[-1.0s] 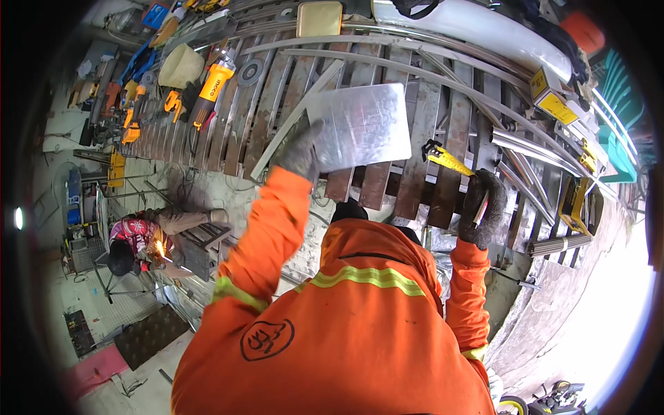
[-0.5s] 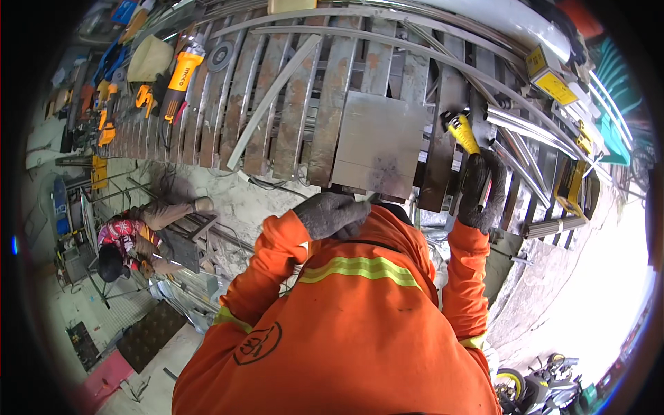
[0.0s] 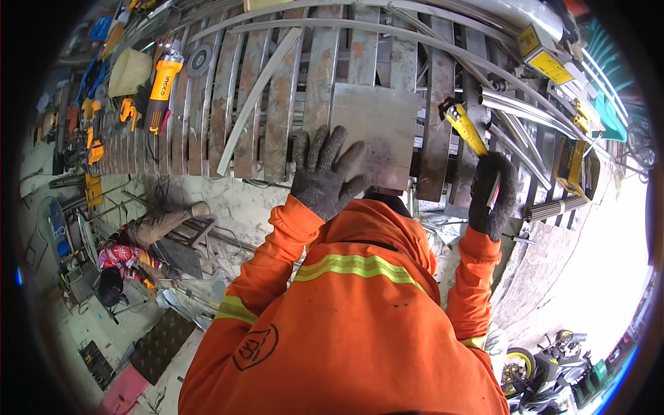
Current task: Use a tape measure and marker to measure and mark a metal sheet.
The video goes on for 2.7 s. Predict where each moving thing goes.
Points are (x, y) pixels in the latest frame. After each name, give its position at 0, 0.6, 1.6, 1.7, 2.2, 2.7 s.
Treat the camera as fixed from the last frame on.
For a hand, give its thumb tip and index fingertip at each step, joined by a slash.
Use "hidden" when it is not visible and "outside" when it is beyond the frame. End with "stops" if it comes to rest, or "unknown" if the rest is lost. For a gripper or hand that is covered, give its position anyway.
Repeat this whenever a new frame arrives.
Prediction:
square metal sheet: (373, 136) (368, 128) (364, 86) (368, 86) (376, 79) (379, 113)
tape measure with yellow blade: (488, 163) (465, 167) (473, 157) stops
red and white marker: (494, 193) (466, 194) (478, 183) stops
left hand: (364, 184)/(359, 142) (376, 179)/(355, 129) (348, 116)/(303, 82) (347, 110)/(307, 70) (357, 103)/(341, 46) (370, 122)/(372, 79)
right hand: (485, 163)/(489, 155) (470, 178)/(470, 159) (466, 159)/(475, 150) stops

